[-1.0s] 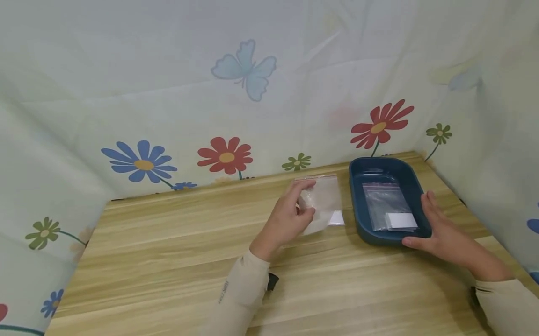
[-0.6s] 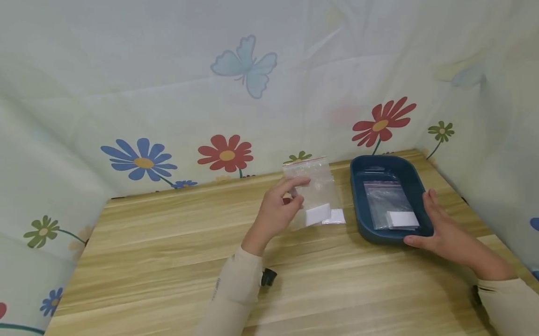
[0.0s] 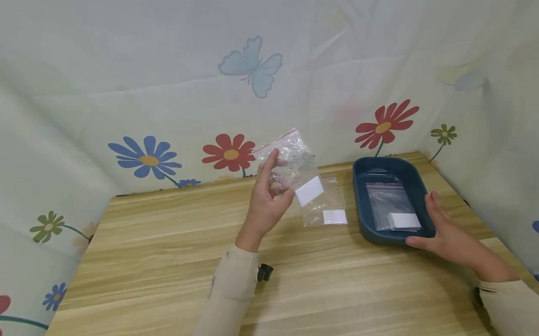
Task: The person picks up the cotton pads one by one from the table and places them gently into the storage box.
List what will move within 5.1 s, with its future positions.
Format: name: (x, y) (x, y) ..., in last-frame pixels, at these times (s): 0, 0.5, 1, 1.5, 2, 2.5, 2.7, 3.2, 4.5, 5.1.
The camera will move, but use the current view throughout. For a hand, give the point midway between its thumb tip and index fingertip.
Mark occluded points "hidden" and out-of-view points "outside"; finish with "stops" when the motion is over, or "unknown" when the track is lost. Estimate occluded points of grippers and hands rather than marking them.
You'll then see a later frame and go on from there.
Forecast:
clear zip bag with white cotton pad: (291, 169) (285, 169) (286, 170) (287, 173) (311, 177) (354, 182) (375, 185) (393, 193) (394, 200) (396, 202)
left hand: (281, 170) (280, 171) (280, 172) (281, 171) (299, 174) (343, 175) (360, 176) (382, 183) (382, 193) (385, 197)

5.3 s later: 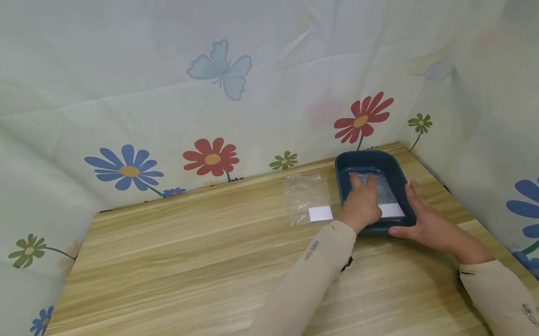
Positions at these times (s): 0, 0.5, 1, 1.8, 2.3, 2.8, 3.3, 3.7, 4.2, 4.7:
clear zip bag with white cotton pad: (307, 199) (307, 199) (307, 199) (306, 199) (310, 209) (312, 211) (298, 195) (294, 190) (292, 190) (296, 184)
left hand: (366, 191) (346, 181) (290, 194) (287, 202) (295, 203) (301, 204) (291, 193) (289, 194) (288, 192) (286, 179)

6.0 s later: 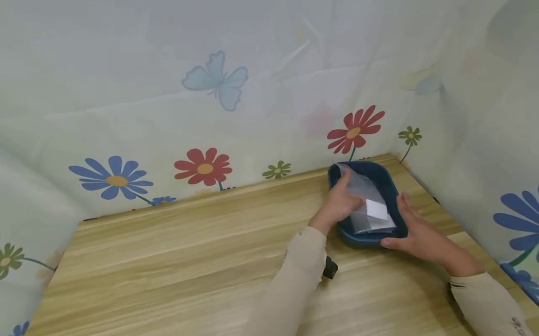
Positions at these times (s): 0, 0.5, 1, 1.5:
clear zip bag with white cotton pad: (363, 192) (367, 200) stops
left hand: (349, 182) (358, 191) (355, 196) (356, 200)

